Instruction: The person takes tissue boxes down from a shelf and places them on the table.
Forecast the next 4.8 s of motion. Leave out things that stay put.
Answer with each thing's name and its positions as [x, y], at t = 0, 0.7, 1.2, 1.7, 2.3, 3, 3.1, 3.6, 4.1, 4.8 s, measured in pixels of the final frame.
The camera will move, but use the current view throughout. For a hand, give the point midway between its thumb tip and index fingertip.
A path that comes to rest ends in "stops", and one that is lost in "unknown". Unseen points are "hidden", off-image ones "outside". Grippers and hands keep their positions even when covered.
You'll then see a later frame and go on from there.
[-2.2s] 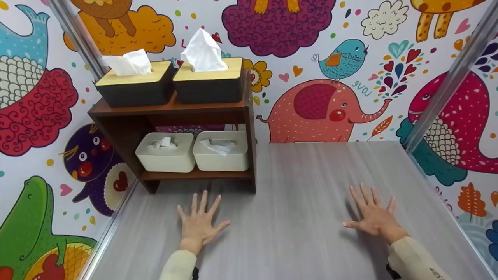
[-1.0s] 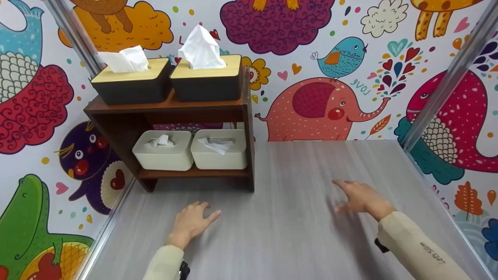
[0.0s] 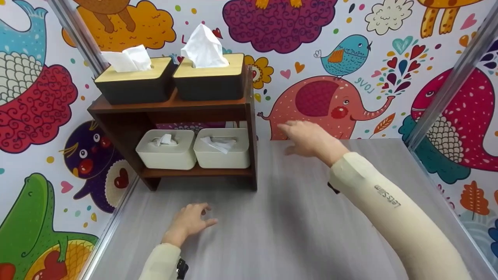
brown wooden shelf: [184, 129] [184, 129] [184, 129] [184, 129] [184, 129] [187, 129] [188, 130] [190, 131] [191, 131] [195, 131]
left hand: [215, 219] [212, 223] [209, 225] [210, 222] [204, 216] [159, 177] [149, 169] [120, 148] [121, 136] [122, 132]
right hand: [281, 146] [249, 112] [245, 109] [245, 107] [247, 106] [253, 106] stops

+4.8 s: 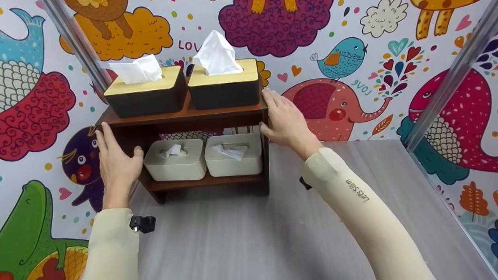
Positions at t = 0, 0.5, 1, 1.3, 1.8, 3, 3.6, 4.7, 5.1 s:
brown wooden shelf: [193, 136] [198, 135] [208, 134] [217, 133] [233, 131] [269, 128] stops
black tissue box with wooden lid, tall tissue: [225, 83] [225, 83] [225, 83] [225, 83] [225, 83] [225, 83] [225, 83] [315, 78] [312, 77]
left hand: [120, 138] [124, 136] [133, 134] [141, 133] [157, 132] [194, 125] [198, 122] stops
right hand: [261, 112] [268, 112] [278, 112] [287, 110] [304, 109] [344, 107] [344, 107] [333, 64] [323, 60]

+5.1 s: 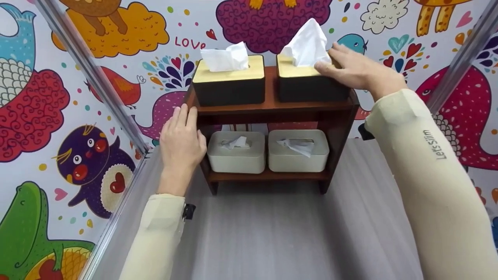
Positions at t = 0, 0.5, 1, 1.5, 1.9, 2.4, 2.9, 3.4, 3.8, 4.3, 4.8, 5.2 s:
black tissue box with wooden lid, tall tissue: [314, 76] [312, 80] [309, 82] [310, 82] [318, 86] [324, 101] [314, 128] [307, 161] [311, 182] [321, 198] [336, 207] [350, 214]
right hand: [323, 57] [315, 66] [312, 79] [314, 83] [322, 83] [323, 99] [315, 126] [308, 157] [313, 178] [322, 194] [336, 202] [348, 211]

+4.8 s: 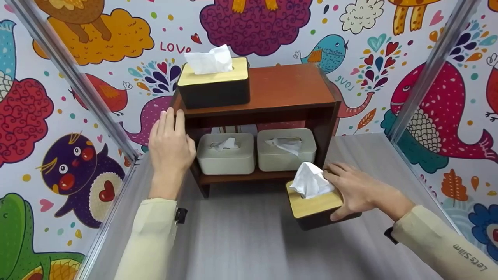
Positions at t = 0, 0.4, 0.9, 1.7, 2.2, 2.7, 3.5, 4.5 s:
black tissue box with wooden lid, tall tissue: [322, 200] [337, 207] [350, 206] [364, 202] [373, 202] [373, 205] [372, 203] [361, 208]
right hand: [324, 198] [337, 205] [353, 207] [369, 205] [380, 207] [384, 208] [385, 216] [369, 177]

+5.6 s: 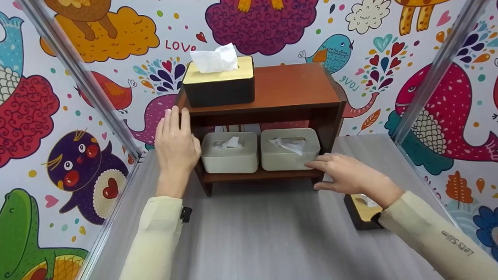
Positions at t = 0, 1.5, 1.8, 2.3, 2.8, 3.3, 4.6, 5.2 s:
black tissue box with wooden lid, short tissue: [219, 81] [219, 81] [220, 81] [222, 82] [228, 85] [228, 88] [234, 90] [246, 96]
right hand: [310, 182] [249, 86] [240, 80] [239, 85] [242, 78] [239, 84] [241, 90] [252, 96]

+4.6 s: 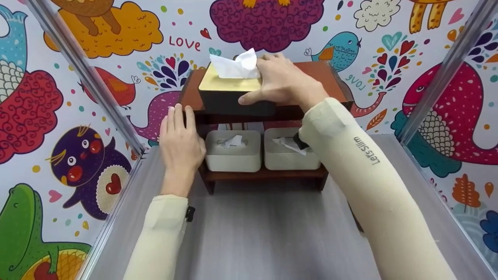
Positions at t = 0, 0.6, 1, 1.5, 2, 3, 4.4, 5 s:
black tissue box with wooden lid, short tissue: [238, 88] [250, 95] [253, 106] [261, 131] [269, 154] [289, 188] [317, 214] [321, 213]
right hand: [244, 88] [256, 95] [261, 108] [268, 129] [276, 151] [293, 187] [320, 212] [325, 215]

